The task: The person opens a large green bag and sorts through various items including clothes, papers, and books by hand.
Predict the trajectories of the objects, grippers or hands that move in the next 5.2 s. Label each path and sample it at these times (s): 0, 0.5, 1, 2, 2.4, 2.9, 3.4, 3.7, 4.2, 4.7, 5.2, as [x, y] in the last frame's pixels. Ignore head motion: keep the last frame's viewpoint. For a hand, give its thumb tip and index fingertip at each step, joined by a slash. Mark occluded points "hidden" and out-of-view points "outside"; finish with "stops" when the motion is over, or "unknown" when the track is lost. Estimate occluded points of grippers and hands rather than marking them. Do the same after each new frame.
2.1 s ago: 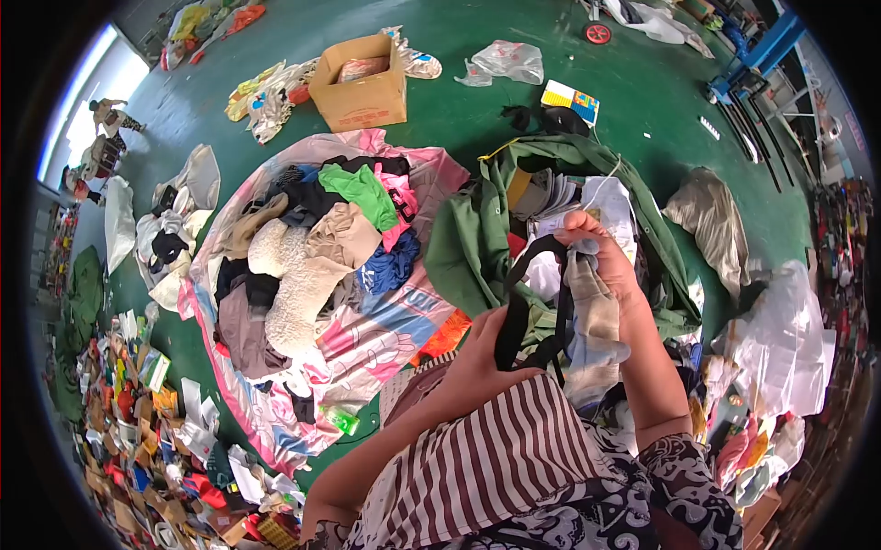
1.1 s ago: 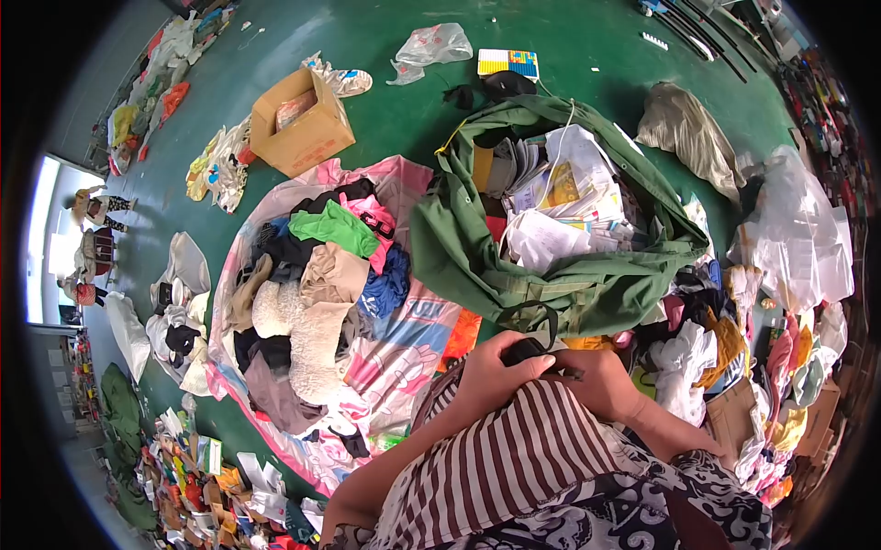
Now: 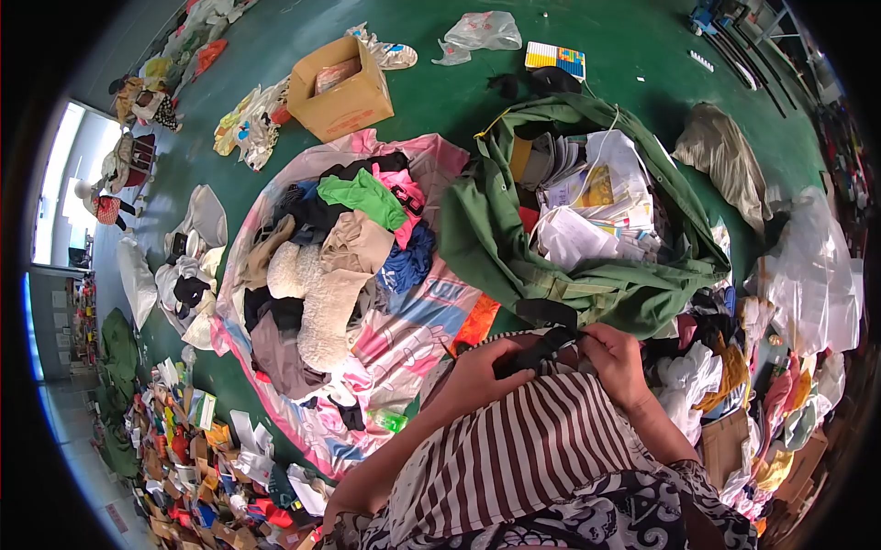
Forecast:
black strap with buckle: [545, 344] [538, 357] [529, 371] [489, 386] [512, 341] [576, 351] [563, 360] [565, 360] [552, 366] [561, 360] [575, 355]
bunch of grey, beige and blue socks: hidden hidden hidden hidden [559, 368] [584, 379] [605, 392] [597, 394] [630, 407] [606, 397] [581, 387]
left hand: [529, 377]/[520, 348] [533, 383]/[524, 339] [516, 398]/[509, 372] [487, 405]/[485, 363] [453, 342]/[470, 356] [550, 343]/[562, 325] [537, 336]/[546, 328] [551, 349]/[556, 332] [551, 333]/[544, 348] [553, 330]/[555, 342] [569, 375]/[579, 340]
right hand: [586, 343]/[581, 338] [544, 381]/[540, 347] [536, 390]/[528, 353] [513, 404]/[504, 375] [541, 335]/[535, 335] [612, 313]/[602, 321] [602, 362]/[601, 350] [577, 362]/[574, 348] [575, 389]/[568, 370] [582, 374]/[580, 367] [595, 365]/[598, 357]

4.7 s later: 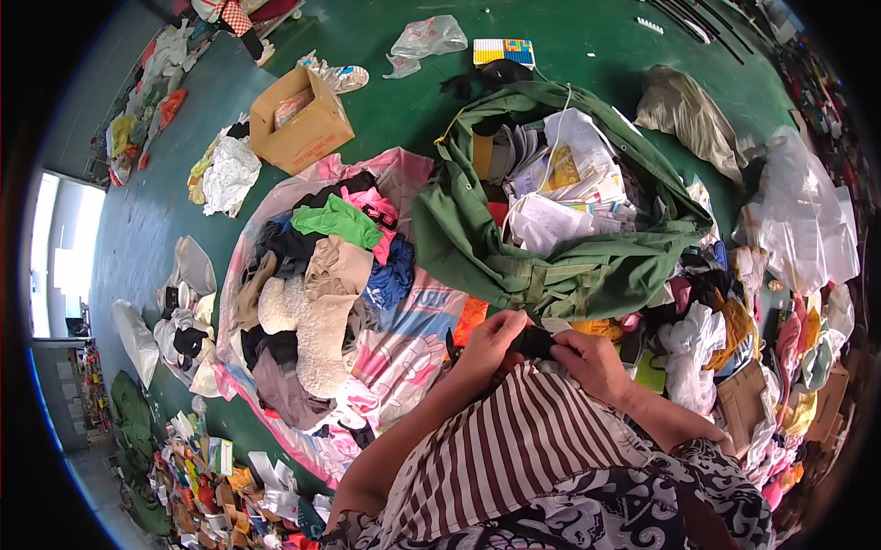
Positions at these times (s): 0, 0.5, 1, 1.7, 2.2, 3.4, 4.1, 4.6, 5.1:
black strap with buckle: [534, 342] [546, 334] [553, 348] [561, 332] [548, 334] [551, 333] [554, 331] [541, 332] [565, 344]
bunch of grey, beige and blue socks: [588, 373] [559, 366] [564, 367] [571, 367] [568, 371] hidden [556, 375] [570, 371] [585, 380]
left hand: [518, 313]/[526, 326] [543, 356]/[547, 319] [546, 343]/[545, 330] [555, 351]/[555, 321] [539, 330]/[549, 318] [548, 332]/[548, 334] [551, 339]/[550, 330] [540, 345]/[544, 328] [563, 363]/[565, 325]
right hand: [558, 353]/[556, 347] [570, 341]/[571, 333] [566, 350]/[569, 338] [569, 342]/[559, 337] [563, 342]/[564, 342] [556, 345]/[562, 341] [555, 346]/[566, 344] [566, 349]/[561, 334] [587, 370]/[582, 355]

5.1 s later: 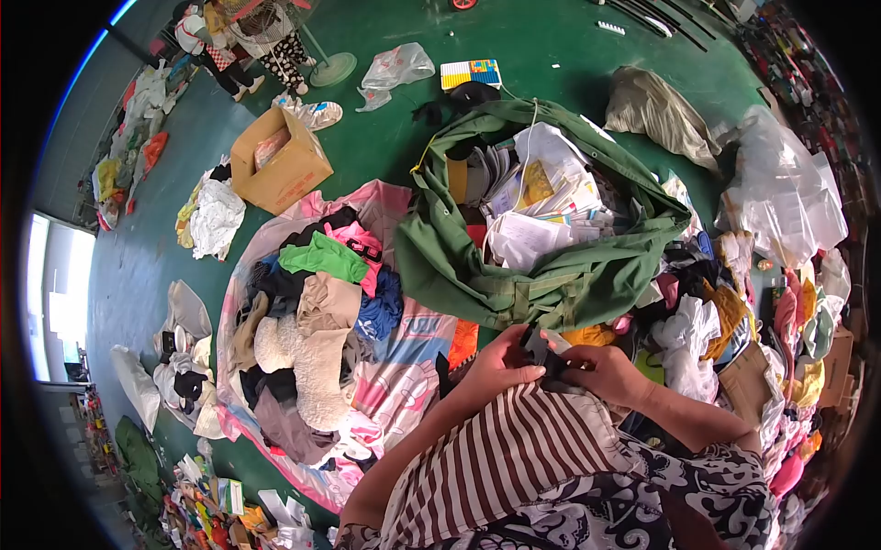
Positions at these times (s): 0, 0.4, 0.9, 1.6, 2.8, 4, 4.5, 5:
black strap with buckle: [542, 353] [560, 375] [524, 351] [511, 339] [524, 345] stops
bunch of grey, beige and blue socks: [567, 386] [623, 406] [563, 387] [548, 386] [541, 393] [537, 397] [536, 397] [537, 404]
left hand: [541, 372]/[540, 335] [543, 394]/[547, 353] [505, 332]/[514, 322] [503, 339]/[491, 313] [512, 348]/[512, 339] [515, 343]/[499, 329] [509, 347]/[501, 341] [508, 347]/[514, 351]
right hand: [567, 376]/[562, 363] [603, 372]/[604, 369] [546, 354]/[548, 351] [534, 357]/[527, 345] [531, 359]/[535, 345] [530, 366]/[533, 355] [531, 368]/[534, 357] [528, 373]/[530, 364]

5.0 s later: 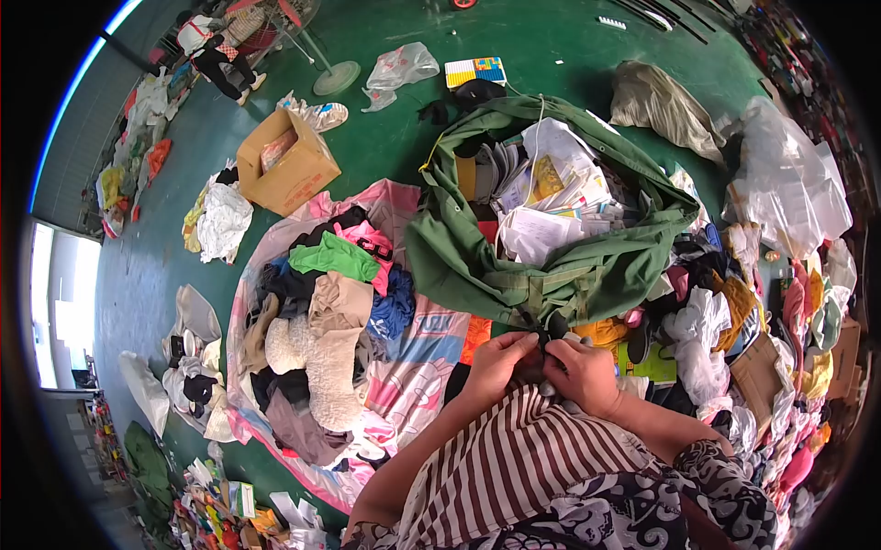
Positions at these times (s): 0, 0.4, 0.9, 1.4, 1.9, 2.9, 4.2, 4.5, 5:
black strap with buckle: [548, 335] [541, 341] [537, 344] [596, 304] [636, 234] [321, 510] [389, 443] [409, 453] [399, 446]
bunch of grey, beige and blue socks: [562, 393] [557, 394] [560, 393] [622, 362] [674, 301] [693, 403] [431, 419] [423, 423] [416, 429]
left hand: [530, 336]/[536, 341] [525, 342]/[528, 347] [527, 344]/[524, 347] [428, 346]/[421, 343] [408, 430]/[416, 433] [265, 472]/[278, 477] [330, 434]/[351, 415] [422, 471]/[397, 462] [427, 480]/[396, 473]
right hand: [552, 362]/[554, 353] [547, 371]/[552, 365] [547, 362]/[553, 350] [622, 311]/[626, 309] [719, 224]/[692, 228] [687, 371]/[665, 320] [398, 449]/[401, 446] [407, 454]/[388, 448] [370, 417]/[375, 419]

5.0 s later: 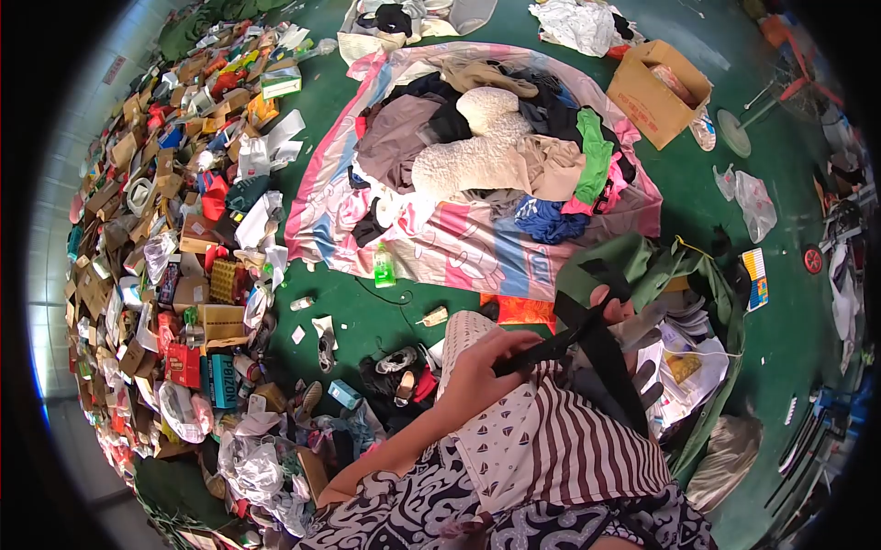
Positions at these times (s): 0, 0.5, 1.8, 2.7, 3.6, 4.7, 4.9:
black strap with buckle: [575, 334] [559, 318] [566, 344] [524, 343] [520, 339] [539, 332] [544, 333]
bunch of grey, beige and blue socks: [613, 357] [611, 367] [616, 342] [560, 379] [559, 379] [580, 382] [580, 369]
left hand: [517, 363]/[526, 327] [503, 341]/[523, 323] [553, 364]/[548, 319] [503, 334]/[524, 325] [506, 334]/[517, 321] [549, 347]/[543, 308] [535, 350]/[541, 312]
right hand: [616, 303]/[603, 302] [605, 287]/[591, 301] [592, 309]/[592, 321] [534, 347]/[541, 298] [552, 333]/[546, 328] [568, 335]/[572, 329] [573, 327]/[573, 327]

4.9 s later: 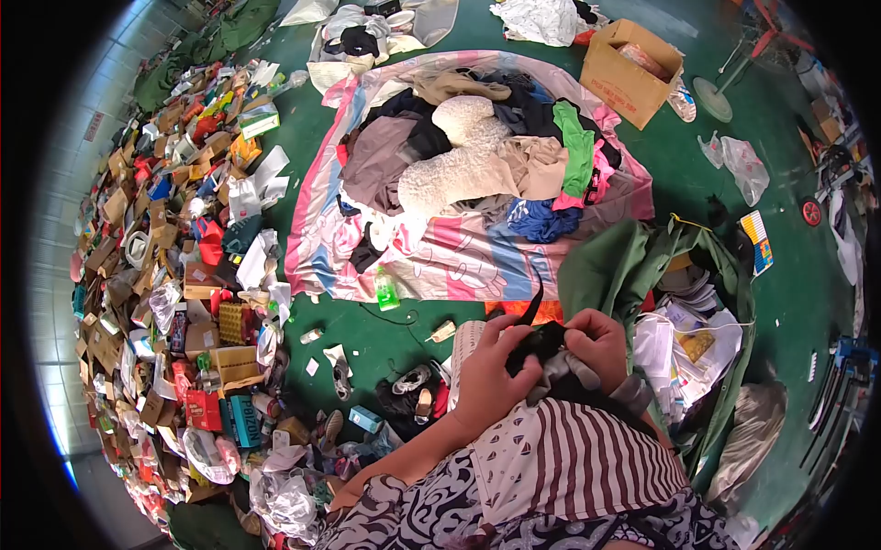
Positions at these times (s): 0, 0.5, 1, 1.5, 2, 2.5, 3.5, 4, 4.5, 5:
black strap with buckle: [537, 344] [537, 345] [519, 361] [513, 351] [502, 336] [501, 347] [480, 360] [504, 362] [511, 350] [488, 369]
bunch of grey, beige and blue socks: [578, 374] [575, 356] [551, 364] [536, 379] [531, 354] [529, 352] [515, 388] [519, 365] [533, 346] [510, 365]
left hand: [530, 362]/[531, 324] [525, 358]/[534, 317] [517, 347]/[525, 332] [512, 356]/[511, 338] [504, 355]/[509, 310] [501, 331]/[512, 318] [497, 372]/[493, 341] [495, 364]/[497, 346] [481, 370]/[494, 327] [482, 345]/[477, 327]
right hand: [566, 334]/[566, 334] [558, 323]/[556, 330] [537, 341]/[531, 326] [529, 346]/[537, 341] [524, 342]/[527, 332] [529, 342]/[526, 325] [507, 355]/[503, 359] [516, 346]/[504, 348] [531, 335]/[523, 315] [511, 354]/[499, 334]

